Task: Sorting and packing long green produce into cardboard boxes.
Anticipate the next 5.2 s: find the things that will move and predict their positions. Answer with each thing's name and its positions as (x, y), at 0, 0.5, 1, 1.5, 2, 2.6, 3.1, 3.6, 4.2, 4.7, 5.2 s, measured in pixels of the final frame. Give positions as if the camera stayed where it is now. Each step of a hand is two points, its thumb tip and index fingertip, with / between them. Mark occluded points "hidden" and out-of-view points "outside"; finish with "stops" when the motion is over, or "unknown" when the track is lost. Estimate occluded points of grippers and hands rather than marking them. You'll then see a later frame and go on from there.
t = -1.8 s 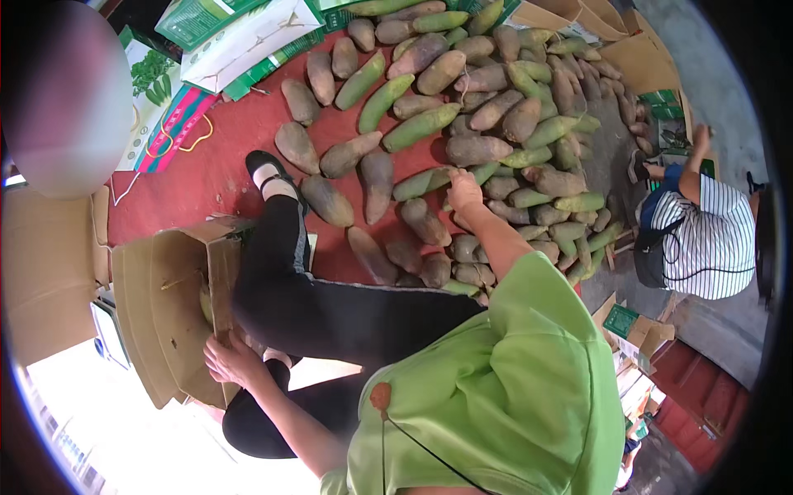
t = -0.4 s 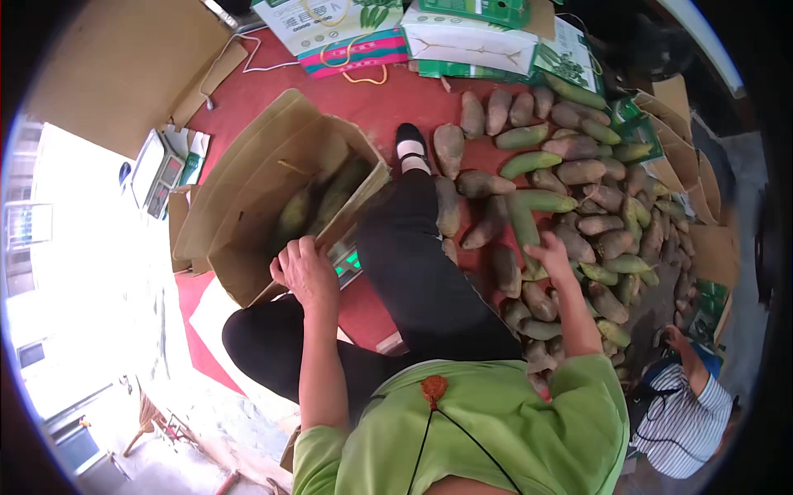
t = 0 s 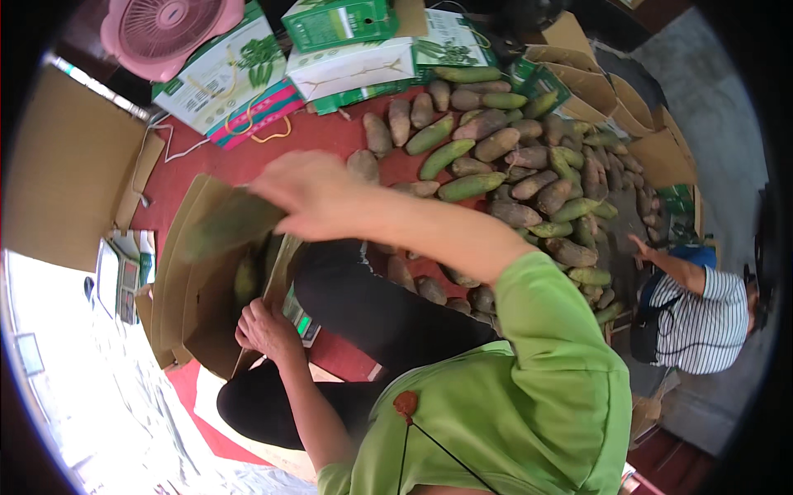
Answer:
green radish: (229, 225) (256, 262) hidden hidden hidden hidden hidden hidden hidden hidden hidden
green radish: (506, 240) (506, 240) (506, 240) (506, 240) (506, 240) (508, 238) (508, 239) (483, 221) (255, 204) (251, 275) (251, 275)
open cardboard box: (223, 278) (224, 280) (216, 274) (215, 274) (217, 266) (215, 267) (211, 267) (235, 272) (221, 281) (224, 275) (218, 269)
left hand: (272, 304)/(262, 302) (268, 308)/(256, 303) (263, 308)/(247, 305) (261, 307)/(244, 304) (257, 308)/(242, 303) (256, 309)/(233, 308) (254, 312)/(234, 310) (269, 309)/(258, 305) (270, 309)/(263, 306) (269, 306)/(257, 305) (264, 305)/(249, 302)
right hand: (283, 226)/(265, 195) (404, 237)/(402, 227) (475, 298)/(476, 294) (475, 289)/(476, 285) (480, 273)/(480, 264) (479, 265)/(474, 257) (484, 262)/(479, 252) (482, 234)/(485, 210) (272, 245)/(251, 172) (369, 209)/(366, 194) (482, 278)/(482, 273)

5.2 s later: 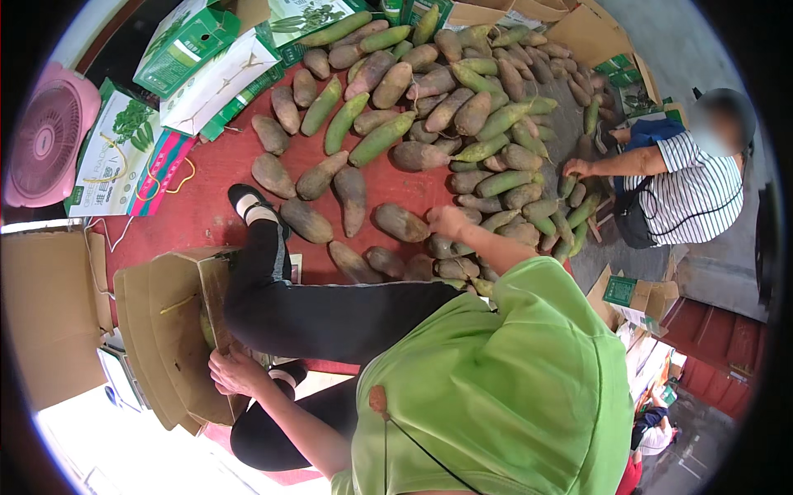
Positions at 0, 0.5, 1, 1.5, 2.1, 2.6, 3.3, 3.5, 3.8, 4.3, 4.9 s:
green radish: (481, 148) (481, 148) (481, 148) (481, 148) (481, 148) (482, 151) (491, 151) (480, 154) (442, 192) (419, 172) (399, 190)
left hand: (231, 348)/(218, 351) (228, 349)/(215, 354) (230, 346)/(217, 352) (229, 351)/(216, 358) (229, 358)/(212, 364) (228, 357)/(213, 367) (229, 354)/(216, 360) (229, 354)/(217, 358) (232, 351)/(220, 356) (247, 345)/(186, 320) (241, 354)/(221, 335)
right hand: (432, 226)/(430, 221) (446, 257)/(444, 253) (467, 223)/(468, 218) (458, 199)/(459, 191) (456, 180)/(451, 166) (457, 184)/(453, 172) (462, 161)/(467, 170) (494, 134)/(492, 148) (452, 171)/(454, 187) (430, 180)/(423, 165) (403, 180)/(403, 183)

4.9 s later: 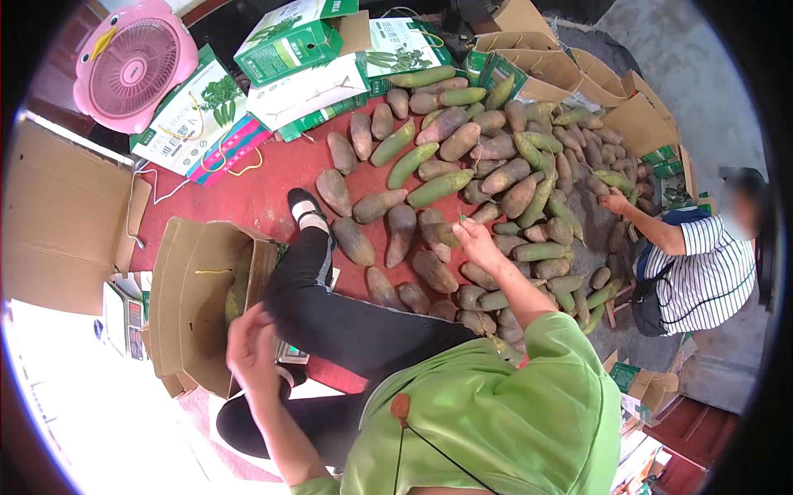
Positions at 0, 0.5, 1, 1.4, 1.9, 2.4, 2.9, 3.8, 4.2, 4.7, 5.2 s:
green radish: (449, 234) (456, 231) (448, 229) (452, 230) (486, 239) (477, 227) (221, 250) (231, 315) stops
left hand: (270, 331)/(258, 307) (237, 374)/(217, 362) (247, 380)/(232, 370) (224, 457)/(224, 451) (276, 414)/(276, 407) (281, 449)/(281, 443) (296, 446)/(297, 442) (239, 370)/(215, 352) (250, 345)/(226, 332) (255, 343)/(230, 331) (252, 348)/(228, 339)
right hand: (454, 227)/(452, 230) (465, 216)/(461, 223) (457, 211)/(459, 220) (453, 215)/(453, 222) (485, 242)/(489, 241) (481, 196)/(480, 213) (173, 263)/(177, 264) (442, 286)/(442, 283) (435, 282)/(435, 279) (437, 258)/(438, 254) (463, 193)/(466, 191)

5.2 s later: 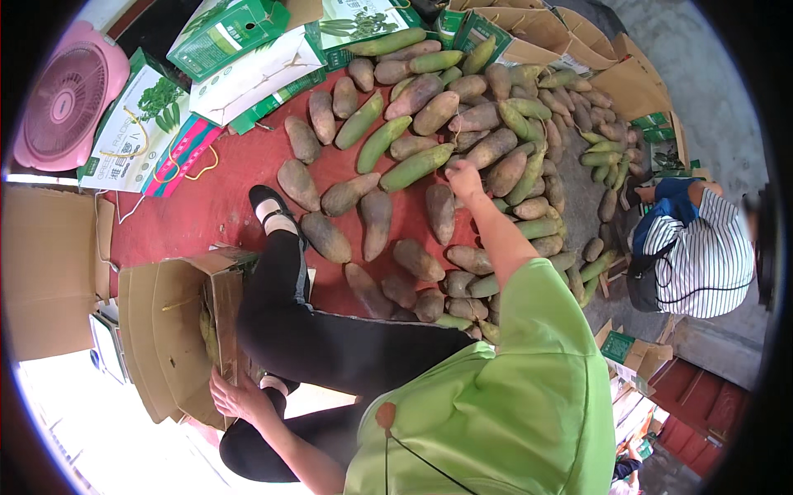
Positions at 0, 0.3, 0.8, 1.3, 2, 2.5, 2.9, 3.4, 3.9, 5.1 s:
long green radish: (418, 166) (418, 166) (416, 168) (426, 175) (413, 215) stops
open cardboard box: (183, 337) (182, 333) (181, 334) (182, 333) (193, 332) (193, 332) (193, 332) (193, 332) (184, 344) outside
left hand: (238, 372)/(212, 368) (239, 372)/(211, 370) (240, 377)/(210, 375) (240, 375)/(209, 370) (235, 399)/(201, 388) (217, 405)/(194, 398) (217, 406)/(195, 398) (197, 418)/(197, 420) (209, 397)/(215, 403) outside
right hand: (446, 170)/(450, 167) (454, 141)/(464, 129) (448, 131)/(450, 125) (473, 156)/(470, 156) (461, 213)/(456, 214) (457, 216)/(454, 225) (447, 235)/(448, 238) (237, 216)/(256, 196) (183, 227)/(190, 211) (291, 483)/(288, 473)

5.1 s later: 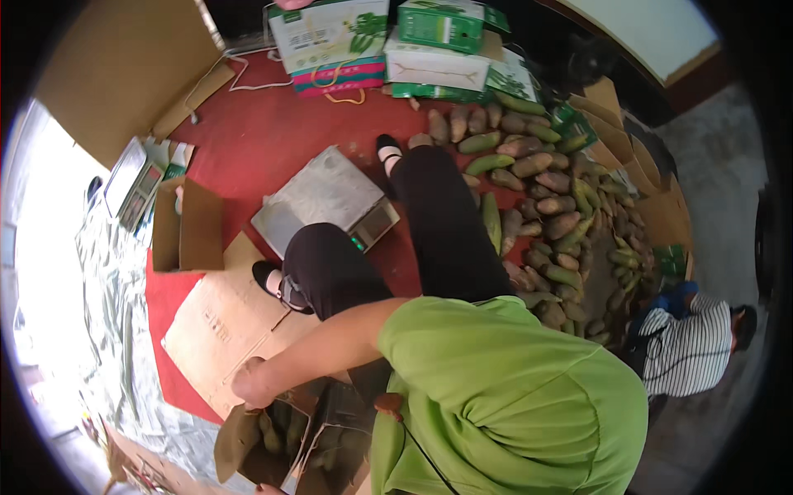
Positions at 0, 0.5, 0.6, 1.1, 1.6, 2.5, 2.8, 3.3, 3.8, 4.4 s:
green and white cardboard box: (444, 25) (444, 25) (444, 25) (444, 25) (444, 25) (448, 18) (446, 18) (470, 28) (496, 39) (338, 57)
left hand: (251, 480)/(253, 485) (284, 333)/(279, 319) (342, 281)/(343, 262) (651, 193)/(659, 174) (589, 143)/(590, 130) (445, 186)/(452, 167) (450, 185)/(458, 167) (440, 182)/(448, 167) (426, 179)/(433, 164) (228, 153)/(201, 90)
right hand: (255, 402)/(256, 391) (441, 165)/(436, 164) (467, 193)/(465, 192) (472, 252)/(471, 252) (457, 208)/(454, 209) (440, 46)/(451, 44) (435, 38)/(445, 39) (474, 55)/(480, 56) (512, 125)/(520, 114) (407, 111)/(395, 94)

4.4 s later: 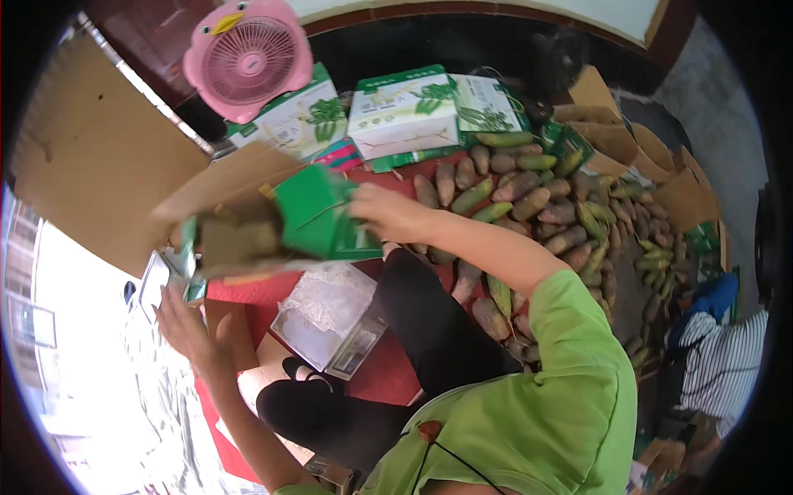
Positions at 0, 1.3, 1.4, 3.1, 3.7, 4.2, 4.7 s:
long green radish: (499, 292) (499, 292) (499, 292) (498, 271) (487, 231) (266, 267) (280, 329)
green and white cardboard box: (266, 220) (305, 295) (303, 296) (298, 300) (302, 302) (295, 320) (304, 293)
left hand: (218, 316)/(174, 286) (299, 358)/(297, 335) (299, 359)/(298, 336) (294, 378)/(290, 356) (309, 371)/(300, 349) (300, 367)/(293, 351) (297, 367)/(293, 349)
right hand: (365, 225)/(346, 216) (512, 356)/(509, 351) (519, 354)/(517, 349) (522, 303)/(518, 304) (499, 204)/(494, 203) (259, 217)/(258, 228) (281, 322)/(282, 317)

